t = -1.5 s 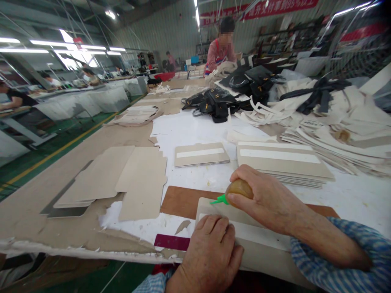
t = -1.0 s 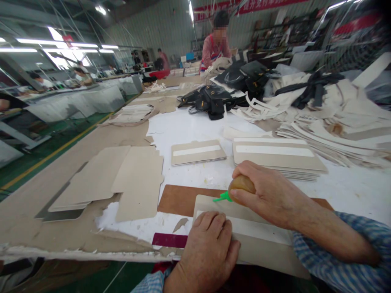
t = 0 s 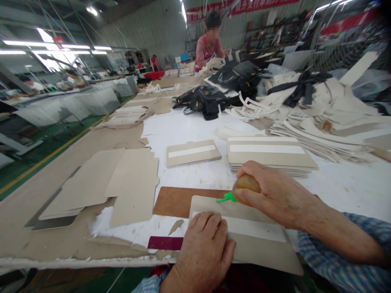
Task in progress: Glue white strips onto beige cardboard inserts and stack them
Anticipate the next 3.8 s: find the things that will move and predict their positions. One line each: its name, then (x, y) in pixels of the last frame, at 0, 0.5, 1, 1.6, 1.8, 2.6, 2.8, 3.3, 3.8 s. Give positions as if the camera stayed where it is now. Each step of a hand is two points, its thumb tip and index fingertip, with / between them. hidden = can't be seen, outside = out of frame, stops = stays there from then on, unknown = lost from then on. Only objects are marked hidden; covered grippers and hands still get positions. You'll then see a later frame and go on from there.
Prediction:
amber glue bottle with green nozzle: (246, 188) (252, 189) (256, 189) (269, 192) (280, 194) (292, 198) (301, 200) (327, 207) (327, 207)
left hand: (232, 242)/(230, 225) (231, 241)/(229, 224) (230, 241)/(229, 225) (229, 240)/(229, 225) (228, 239)/(229, 224) (228, 237)/(229, 223) (228, 236)/(228, 223) (226, 235)/(228, 223) (224, 235)/(227, 223)
right hand: (240, 187)/(241, 185) (245, 187)/(245, 184) (249, 188)/(249, 185) (259, 189)/(260, 186) (270, 192)/(271, 190) (282, 196)/(283, 193) (290, 197)/(291, 194) (311, 199)/(314, 199) (312, 200)/(315, 201)

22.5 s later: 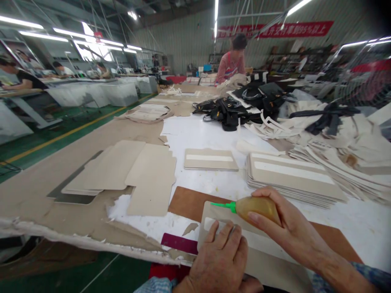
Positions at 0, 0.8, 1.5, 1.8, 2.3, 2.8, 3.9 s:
amber glue bottle with green nozzle: (255, 209) (241, 201) (242, 199) (250, 198) (257, 200) (277, 204) (344, 227)
left hand: (266, 285)/(245, 238) (264, 288)/(245, 239) (266, 287)/(246, 240) (264, 286)/(246, 240) (265, 286)/(246, 240) (262, 281)/(245, 240) (260, 277)/(245, 239)
right hand: (248, 209)/(252, 200) (232, 200)/(236, 196) (234, 196)/(236, 193) (243, 198)/(245, 194) (251, 199)/(254, 196) (270, 203)/(271, 199) (333, 222)/(334, 221)

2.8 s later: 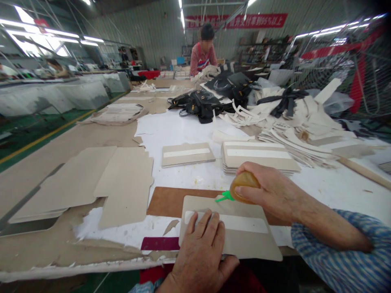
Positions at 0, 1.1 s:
amber glue bottle with green nozzle: (244, 187) (296, 195)
right hand: (238, 188)/(239, 184) (288, 193)/(289, 191)

